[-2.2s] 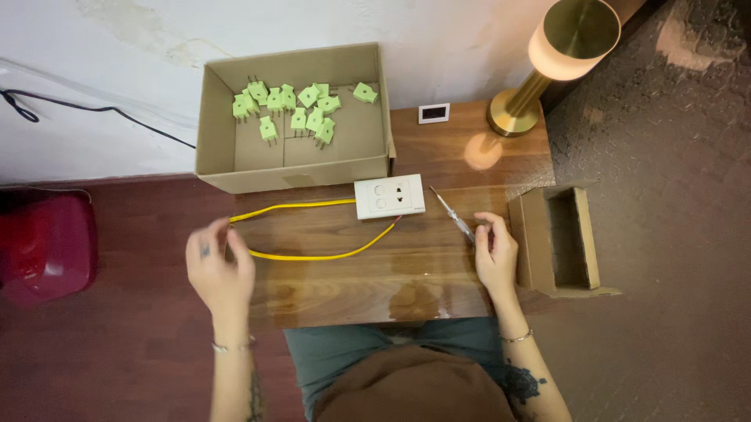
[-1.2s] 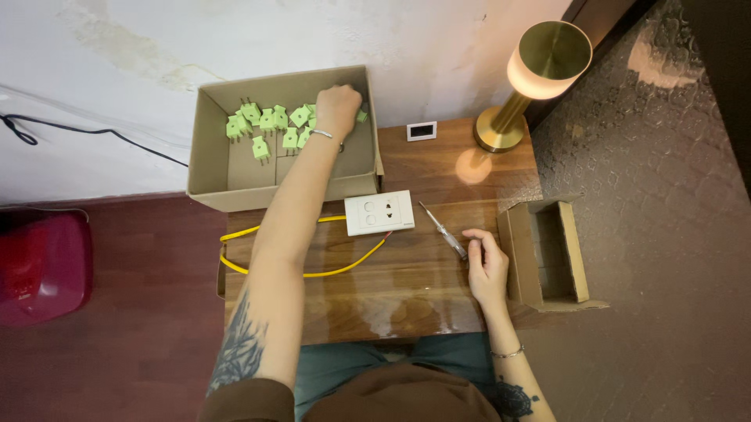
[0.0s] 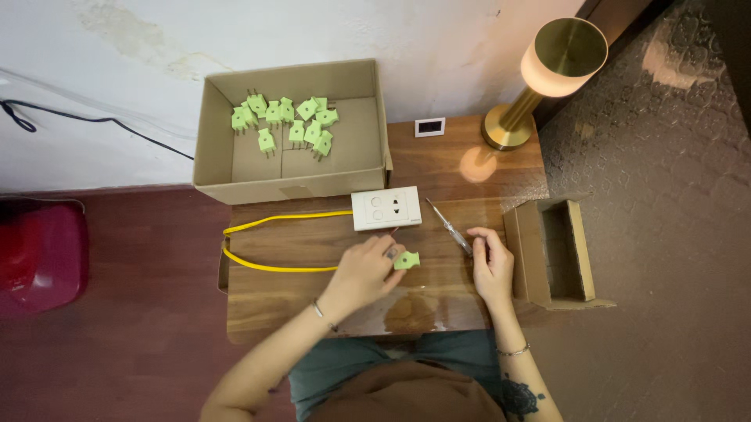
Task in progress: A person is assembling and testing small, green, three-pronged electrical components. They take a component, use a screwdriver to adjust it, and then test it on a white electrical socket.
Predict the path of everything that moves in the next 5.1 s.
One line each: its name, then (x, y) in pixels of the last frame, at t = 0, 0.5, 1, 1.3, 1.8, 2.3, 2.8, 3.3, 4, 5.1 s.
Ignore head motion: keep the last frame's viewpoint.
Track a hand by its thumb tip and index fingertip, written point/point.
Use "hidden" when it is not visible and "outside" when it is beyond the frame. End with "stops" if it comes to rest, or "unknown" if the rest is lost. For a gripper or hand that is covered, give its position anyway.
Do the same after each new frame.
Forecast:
clear-handled tester screwdriver: (449, 226) (449, 226) (449, 226) (449, 226) (449, 226) (450, 229) (453, 230) (466, 255) (433, 255) (425, 253)
left hand: (402, 272)/(400, 253) (413, 281)/(419, 254) (397, 283)/(412, 266) (403, 279)/(411, 261) (419, 277)/(409, 259) (420, 271)/(412, 254) stops
right hand: (480, 240)/(469, 233) (480, 240)/(469, 233) (480, 240)/(468, 234) (480, 239)/(468, 232) (476, 240)/(466, 233) (454, 242)/(462, 236) (459, 239)/(465, 238) (463, 254)/(468, 250) (421, 258)/(428, 253) (413, 255)/(417, 250)

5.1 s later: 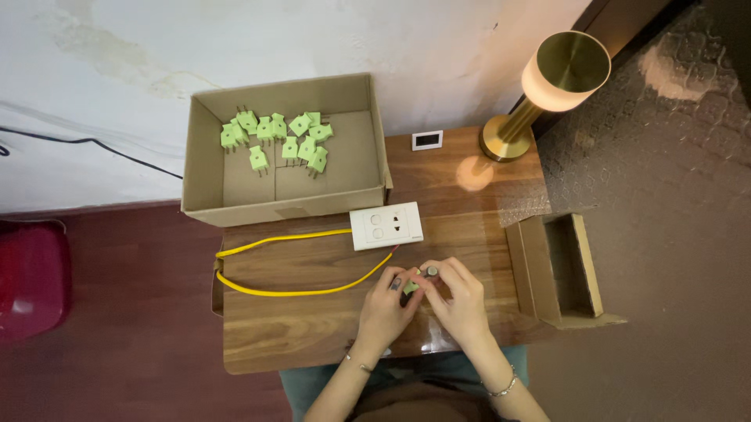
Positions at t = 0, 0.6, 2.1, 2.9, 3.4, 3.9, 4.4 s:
right hand: (417, 278)/(421, 273) (420, 281)/(408, 283) (421, 284)/(415, 271) (417, 278)/(426, 273) (421, 281)/(405, 282) (421, 280)/(427, 270) (421, 280)/(412, 273)

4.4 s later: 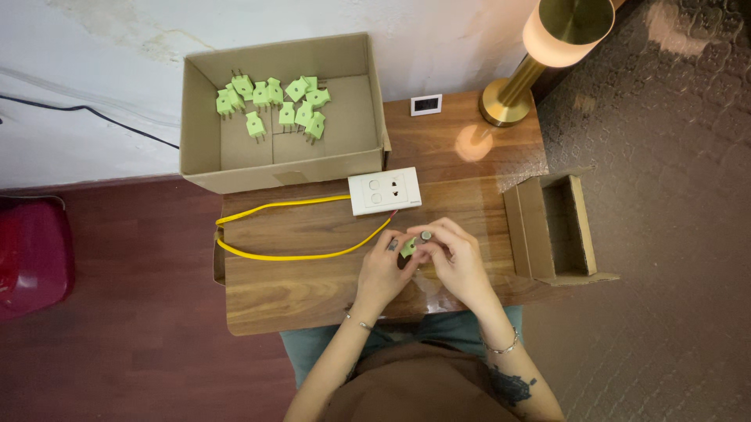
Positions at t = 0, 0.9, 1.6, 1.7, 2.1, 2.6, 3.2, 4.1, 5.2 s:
right hand: (418, 240)/(410, 233) (416, 244)/(409, 220) (411, 247)/(406, 228) (403, 254)/(407, 232) (422, 238)/(404, 229) (407, 247)/(416, 238) stops

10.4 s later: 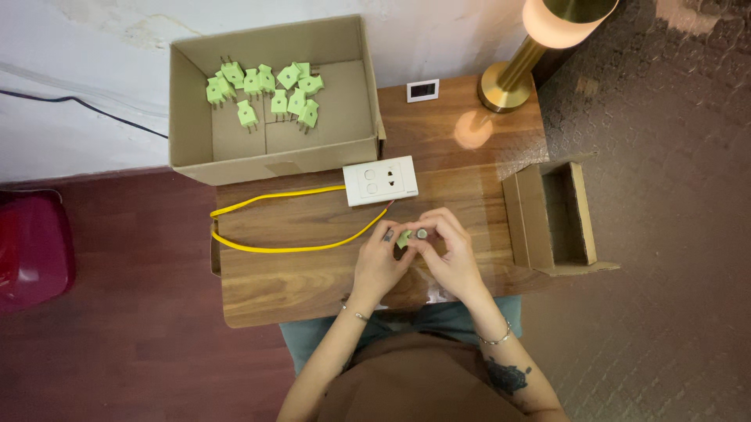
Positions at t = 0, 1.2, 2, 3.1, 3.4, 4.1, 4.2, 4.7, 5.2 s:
clear-handled tester screwdriver: (419, 234) (455, 194) stops
green plug cover: hidden hidden hidden (409, 243) (410, 243) (408, 244) (411, 242) (422, 223) (417, 227)
right hand: (406, 239)/(407, 227) (457, 207)/(465, 204) (439, 228)/(438, 213) (414, 254)/(415, 233) (415, 252)/(415, 233) (415, 254)/(413, 235) (418, 251)/(417, 233) (429, 232)/(430, 215) (432, 231)/(424, 227)

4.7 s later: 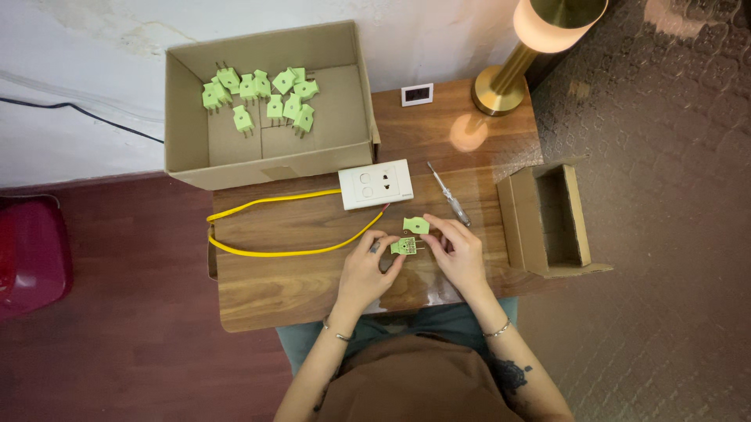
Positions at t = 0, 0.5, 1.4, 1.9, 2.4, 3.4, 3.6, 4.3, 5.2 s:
right hand: (424, 235)/(424, 218) (427, 233)/(419, 229) (429, 232)/(424, 229) (435, 229)/(429, 225) (430, 239)/(424, 237) (429, 240)/(425, 241) (435, 238)/(432, 238) (435, 235)/(432, 232) (426, 249)/(424, 245)

